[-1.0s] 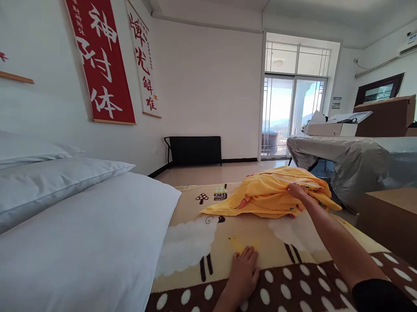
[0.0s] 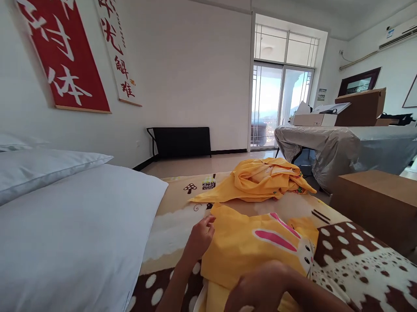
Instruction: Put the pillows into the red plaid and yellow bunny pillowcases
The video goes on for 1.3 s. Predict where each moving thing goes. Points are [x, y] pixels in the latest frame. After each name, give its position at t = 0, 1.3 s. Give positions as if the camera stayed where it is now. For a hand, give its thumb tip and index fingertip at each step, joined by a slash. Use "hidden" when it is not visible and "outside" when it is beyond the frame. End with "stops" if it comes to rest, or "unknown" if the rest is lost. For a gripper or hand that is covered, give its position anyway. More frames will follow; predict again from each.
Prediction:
yellow bunny pillowcase: [257, 251] [250, 243]
left hand: [212, 225]/[216, 220] [206, 234]/[212, 232]
right hand: outside [250, 286]/[238, 292]

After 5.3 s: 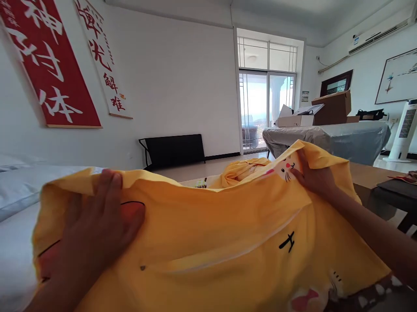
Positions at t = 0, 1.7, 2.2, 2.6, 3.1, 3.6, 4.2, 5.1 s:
yellow bunny pillowcase: [208, 238] [246, 255] [249, 255] [246, 251] [241, 243] [238, 240] [238, 243] hidden
right hand: [291, 169]/[299, 149] [348, 249]/[343, 240] [355, 237]/[361, 244] unknown

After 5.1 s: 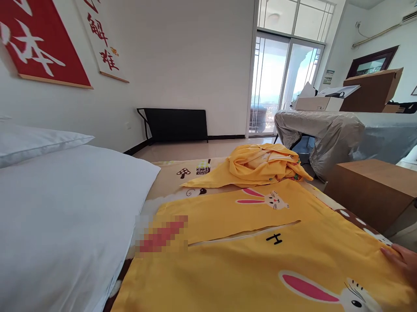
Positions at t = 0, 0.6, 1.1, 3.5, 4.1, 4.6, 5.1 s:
yellow bunny pillowcase: hidden hidden [259, 250] [255, 251] [254, 235] [247, 235] [248, 243]

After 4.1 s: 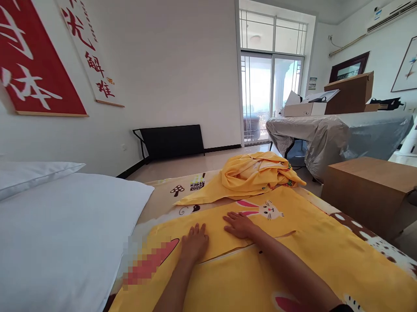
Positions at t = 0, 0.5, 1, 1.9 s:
yellow bunny pillowcase: [251, 251] [244, 252] [248, 261] [239, 258]
left hand: [205, 235]/[204, 225] [183, 228]/[181, 220] unknown
right hand: [226, 228]/[224, 218] [266, 202]/[264, 195] [290, 196]/[291, 191] [238, 221]/[237, 212]

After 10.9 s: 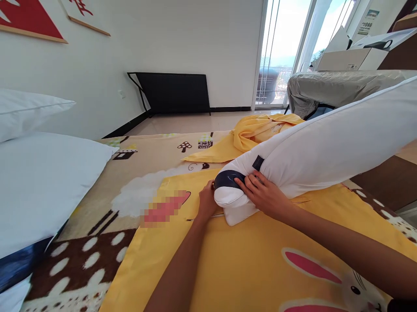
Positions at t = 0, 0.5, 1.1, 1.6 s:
yellow bunny pillowcase: [248, 247] [243, 237] [243, 236] [239, 261]
white pillow with navy band: [316, 156] [310, 144] [299, 145] [296, 180]
left hand: [221, 189]/[220, 183] [214, 191]/[215, 179] [226, 188]/[216, 173] [224, 188]/[220, 205]
right hand: [253, 192]/[236, 179] [243, 181]/[231, 174] [237, 173]/[235, 172] [255, 189]/[253, 186]

